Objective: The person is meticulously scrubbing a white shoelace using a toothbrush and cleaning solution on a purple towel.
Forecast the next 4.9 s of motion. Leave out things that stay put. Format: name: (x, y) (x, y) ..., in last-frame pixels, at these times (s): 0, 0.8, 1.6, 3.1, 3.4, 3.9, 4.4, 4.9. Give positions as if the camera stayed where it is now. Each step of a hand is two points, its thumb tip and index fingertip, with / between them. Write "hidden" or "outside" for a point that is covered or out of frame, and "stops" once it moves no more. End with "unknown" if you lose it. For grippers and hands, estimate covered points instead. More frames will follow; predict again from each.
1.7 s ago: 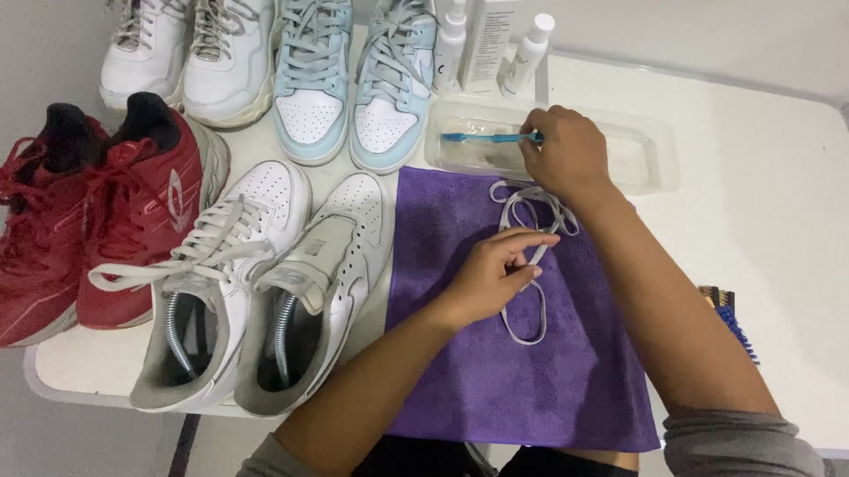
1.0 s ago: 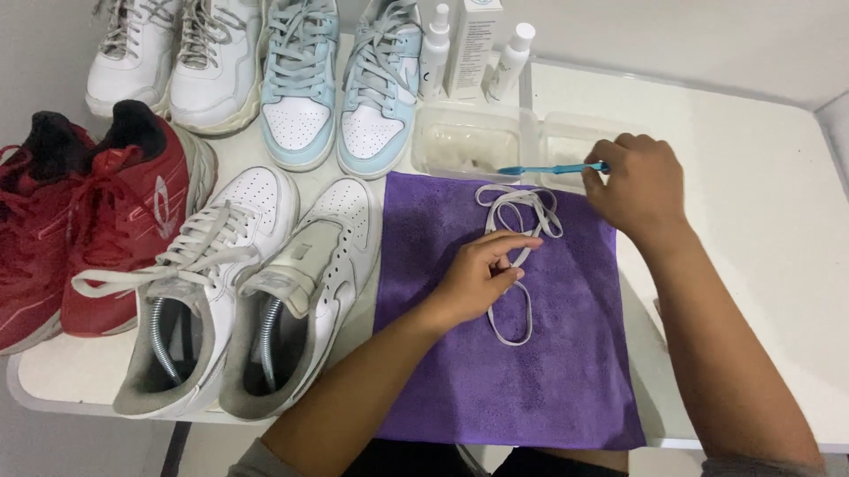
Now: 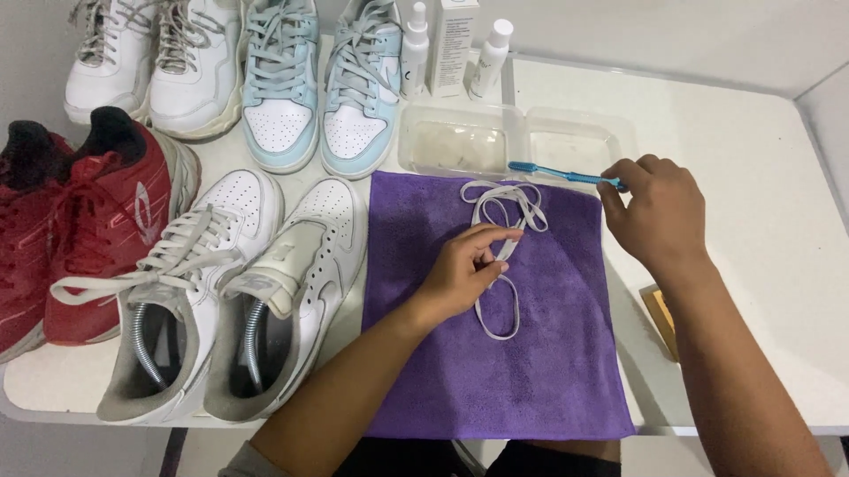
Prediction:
blue toothbrush: (570, 176) (586, 192) (547, 230) (559, 232) (550, 236) stops
left hand: (505, 265)/(521, 236) (503, 257)/(514, 226) (500, 257)/(508, 215) stops
right hand: (607, 184)/(608, 179) (606, 203)/(611, 201) (562, 229)/(580, 221) (571, 230)/(588, 223) (562, 234)/(576, 226) stops

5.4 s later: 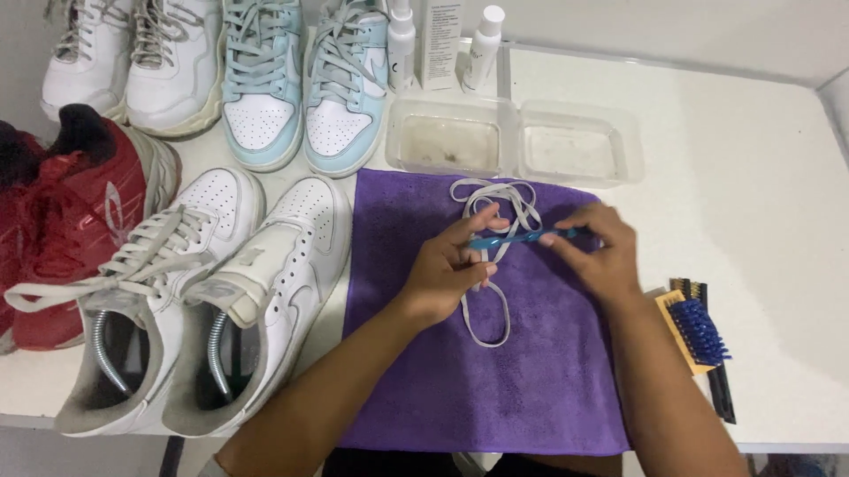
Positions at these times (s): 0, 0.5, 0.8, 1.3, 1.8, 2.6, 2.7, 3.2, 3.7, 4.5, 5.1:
blue toothbrush: (529, 237) (545, 231) (547, 230) (548, 230) (545, 237) (536, 228) (540, 227) (529, 229) (531, 230) (539, 217) (538, 263)
left hand: (493, 267)/(496, 206) (489, 264)/(485, 197) (491, 262)/(466, 189) (492, 261)/(481, 200) (481, 247)/(480, 205) (461, 226)/(459, 188) (461, 227)/(457, 187) (460, 224)/(445, 185) (459, 225)/(448, 191) (459, 224)/(450, 200) (486, 241)/(478, 209)
right hand: (541, 237)/(558, 224) (556, 230)/(570, 223) (557, 228)/(571, 221) (562, 228)/(579, 221) (557, 235)/(575, 225) (557, 226)/(576, 220) (560, 226)/(577, 221) (550, 227)/(568, 221) (547, 229)/(564, 222) (550, 222)/(556, 217) (509, 265)/(514, 265)

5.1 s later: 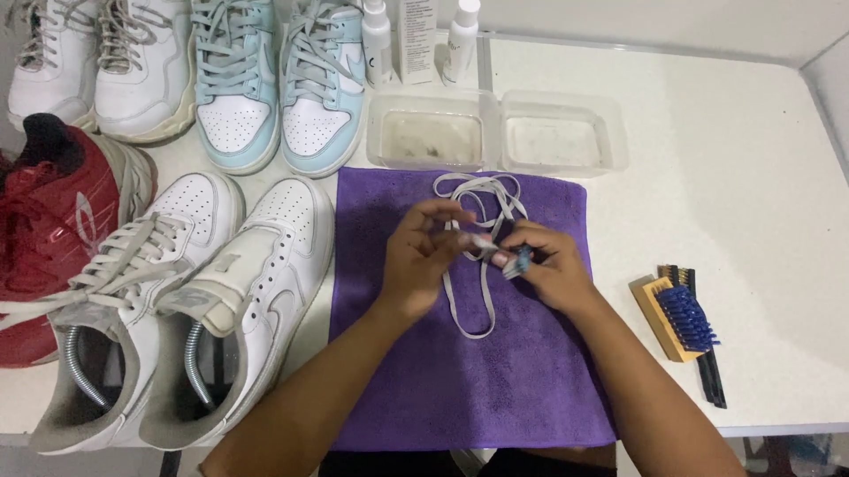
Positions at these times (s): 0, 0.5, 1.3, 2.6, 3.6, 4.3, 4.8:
blue toothbrush: (523, 256) (547, 244) (523, 258) (520, 226) (525, 226) (505, 242) (516, 225)
left hand: (468, 236)/(459, 204) (497, 271)/(506, 228) (483, 257)/(493, 230) (472, 262)/(474, 200) (462, 259)/(463, 199) (468, 263)/(470, 196) (471, 262)/(471, 197)
right hand: (493, 259)/(499, 259) (508, 241)/(504, 243) (495, 250)/(486, 238) (520, 232)/(537, 220) (534, 229)/(549, 217) (509, 244)/(524, 231) (521, 231)/(536, 218)

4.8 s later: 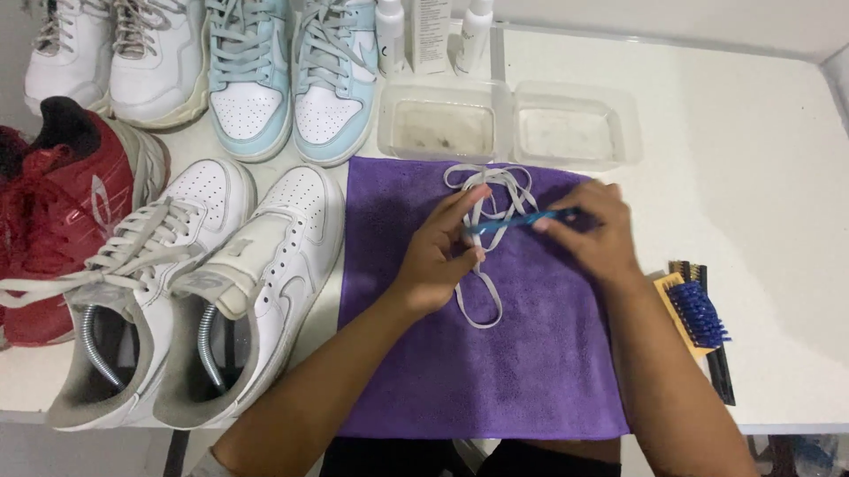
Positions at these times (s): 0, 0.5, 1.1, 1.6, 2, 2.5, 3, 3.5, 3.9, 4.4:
blue toothbrush: (528, 219) (537, 209) (540, 209) (548, 197) (542, 202) (555, 177) (531, 189) (575, 179) (584, 173) (531, 176)
white shoelace: (479, 236) (482, 236) (482, 235) (476, 236) (478, 234) (479, 233) (496, 238) (500, 239) (502, 242) (493, 236)
left hand: (482, 254)/(484, 188) (480, 256)/(482, 190) (483, 258)/(483, 192) (470, 249)/(464, 188) (474, 250)/(472, 181) (471, 248)/(470, 185) (487, 269)/(503, 200) (491, 262)/(508, 213) (492, 278)/(517, 243) (488, 263)/(507, 215)
right hand: (532, 224)/(548, 212) (543, 213)/(561, 202) (546, 213)/(565, 201) (557, 201)/(579, 193) (553, 206)/(570, 199) (573, 192)/(567, 193) (502, 235)/(506, 226) (528, 214)/(535, 218) (533, 206)/(538, 213) (526, 208)/(529, 191)

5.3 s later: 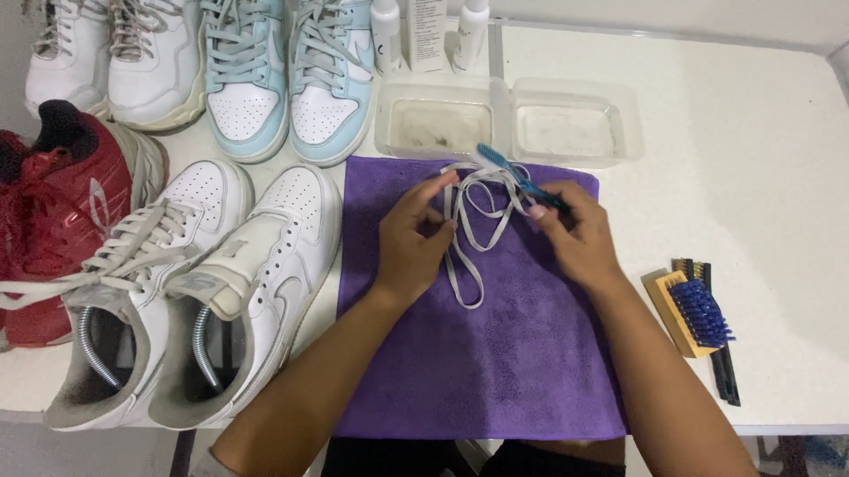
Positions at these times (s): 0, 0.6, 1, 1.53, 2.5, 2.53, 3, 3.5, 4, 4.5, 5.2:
blue toothbrush: (524, 183) (522, 201) (517, 203) (523, 206) (526, 213) stops
left hand: (449, 223)/(453, 172) (459, 239)/(464, 187) (465, 242)/(470, 181) (474, 252)/(477, 183) (479, 246)/(496, 190) (478, 247)/(495, 194) (470, 239)/(487, 200) (470, 233)/(477, 198) (446, 220)/(464, 192) (468, 234)/(483, 190) (471, 245)/(478, 194)
right hand: (531, 205)/(532, 192) (539, 203)/(540, 204) (530, 205)/(536, 199) (539, 209)/(551, 197) stops

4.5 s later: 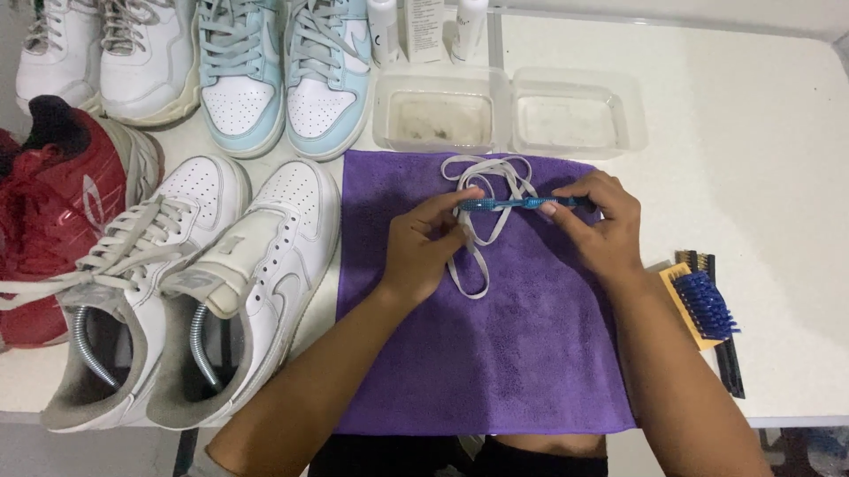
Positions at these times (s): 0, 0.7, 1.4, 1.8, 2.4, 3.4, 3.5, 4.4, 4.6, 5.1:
blue toothbrush: (523, 203) (521, 207) (544, 198) (510, 223) (547, 205) (512, 220) (541, 202) (538, 206) (516, 218) (511, 222)
left hand: (469, 228)/(484, 184) (472, 240)/(479, 188) (477, 247)/(484, 187) stops
right hand: (542, 200)/(555, 194) (540, 206)/(552, 194) (559, 196)/(572, 185) (524, 221)/(538, 207) (561, 205)/(576, 193) (528, 216)/(544, 203) (560, 200)/(575, 189) (553, 204)/(565, 193) (532, 214)/(545, 203) (525, 221)/(538, 207)

